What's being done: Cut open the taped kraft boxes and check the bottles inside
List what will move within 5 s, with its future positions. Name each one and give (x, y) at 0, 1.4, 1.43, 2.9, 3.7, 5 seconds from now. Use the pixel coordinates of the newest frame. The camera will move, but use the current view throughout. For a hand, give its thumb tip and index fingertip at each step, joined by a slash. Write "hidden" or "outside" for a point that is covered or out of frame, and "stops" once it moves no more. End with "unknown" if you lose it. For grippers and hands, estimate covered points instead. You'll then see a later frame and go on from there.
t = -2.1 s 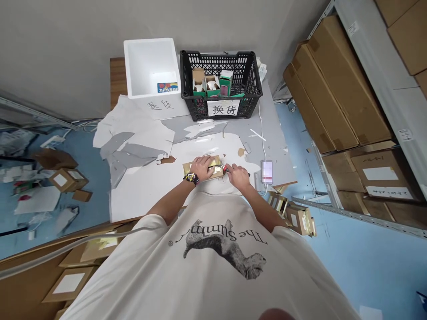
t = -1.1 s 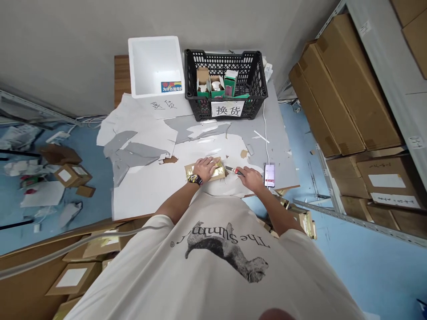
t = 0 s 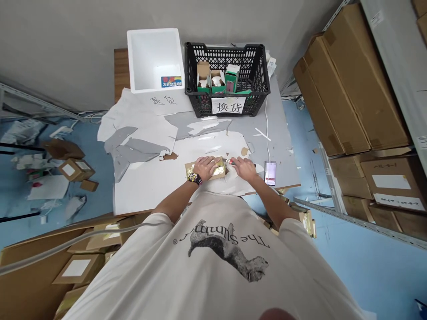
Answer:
red and black utility knife: (233, 163) (230, 162) (231, 162) (207, 164) (175, 183) (172, 191)
left hand: (216, 164)/(218, 160) (219, 176)/(219, 169) (219, 176)/(219, 169) (217, 172)/(212, 163) (175, 184)/(177, 179) (178, 194)/(174, 185)
right hand: (232, 165)/(230, 158) (231, 160)/(232, 163) (231, 160)/(232, 163) (219, 167)/(212, 165) (200, 178)/(199, 175) (203, 172)/(194, 164)

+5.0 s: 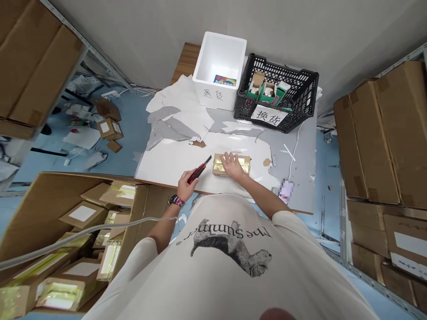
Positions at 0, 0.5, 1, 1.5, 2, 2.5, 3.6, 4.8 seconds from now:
red and black utility knife: (197, 172) (207, 171) (205, 170) (197, 157) (192, 160) (193, 166) stops
taped kraft box: (232, 165) (232, 166) (232, 165) (232, 165) (229, 163) (231, 162) (229, 168) (238, 135)
green and white product box: hidden hidden hidden hidden hidden hidden (236, 168) (228, 155)
left hand: (199, 178)/(197, 169) (204, 178)/(204, 169) (204, 176)/(204, 167) (194, 162)/(197, 155) (195, 164)/(195, 156) (225, 168)/(222, 169) (234, 172)/(236, 162) (231, 168)/(227, 153)
right hand: (225, 167)/(220, 157) (228, 164)/(220, 157) (228, 166)/(221, 158) (229, 161)/(222, 156) (234, 155)/(231, 157) (234, 167)/(232, 172) (244, 174)/(243, 164) (257, 144)/(257, 137)

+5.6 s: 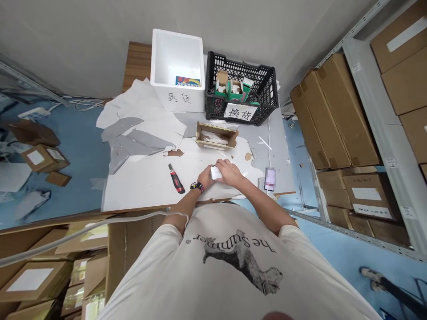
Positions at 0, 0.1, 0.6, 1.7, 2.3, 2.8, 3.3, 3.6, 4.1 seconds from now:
green and white product box: (217, 172) (216, 174) (221, 170) (223, 173) (226, 175) (223, 171) (231, 173) stops
cream bottle: hidden hidden hidden hidden (226, 174) (246, 155) (224, 151) (226, 152) (226, 146)
left hand: (217, 179)/(214, 167) (217, 178)/(214, 167) (222, 180)/(216, 166) (225, 179)/(224, 166) (227, 182)/(225, 164) (225, 178)/(222, 162) (216, 154)/(231, 160) (215, 155)/(229, 159) (226, 161)/(217, 144)
right hand: (216, 178)/(214, 168) (217, 177)/(214, 169) (223, 174)/(221, 169) (225, 177)/(223, 165) (227, 181)/(226, 170) (260, 146)/(263, 134) unknown

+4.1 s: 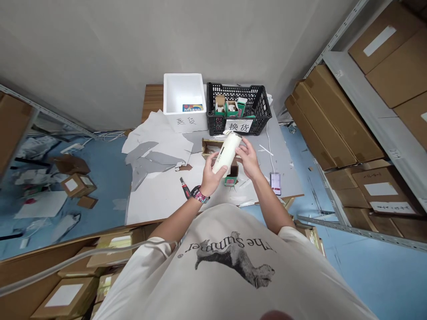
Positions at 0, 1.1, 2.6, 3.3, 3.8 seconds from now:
cream bottle: (227, 154) (245, 160) (235, 175) hidden hidden
right hand: (235, 148)/(238, 137) (255, 147)/(257, 147) (239, 173)/(238, 172) (238, 178)/(235, 173) (238, 181)/(233, 170)

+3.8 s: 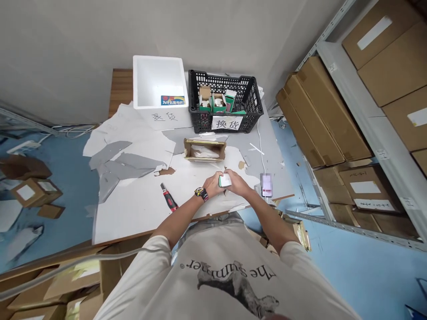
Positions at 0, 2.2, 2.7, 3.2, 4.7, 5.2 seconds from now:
taped kraft box: (205, 150) (214, 158) (318, 218) outside hidden hidden
green and white product box: (225, 180) (242, 103) (242, 103) hidden hidden hidden
left hand: (225, 189)/(223, 178) (202, 174)/(196, 160) (289, 217)/(290, 202) (338, 282)/(356, 269) outside outside
right hand: (227, 188)/(221, 175) (222, 173)/(225, 168) (311, 240)/(316, 232) outside outside outside

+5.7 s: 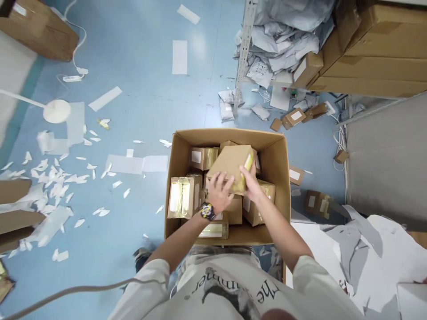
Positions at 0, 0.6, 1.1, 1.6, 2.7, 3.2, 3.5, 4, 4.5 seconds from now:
kraft box with yellow tape: (232, 168) (256, 162) (265, 163) stops
taped kraft box with white label: (183, 196) (185, 195) (192, 183) (220, 153) stops
plain-sided kraft box: (232, 210) (232, 210) (224, 208) (226, 210) (267, 159) (245, 158) (243, 161) stops
narrow taped kraft box with white label: (213, 228) (213, 228) (213, 228) (210, 226) (195, 186) (192, 174) stops
cross-taped kraft box with white label: (259, 201) (259, 201) (259, 201) (259, 201) (259, 201) (259, 201) (258, 201) (255, 200) (244, 206)
left hand: (231, 192)/(231, 175) (199, 197)/(181, 182) (196, 193)/(177, 175) (206, 226)/(210, 206) (187, 192)/(195, 192) (189, 192)/(183, 189) (202, 197)/(201, 190) (247, 211)/(244, 197) (240, 204)/(236, 199)

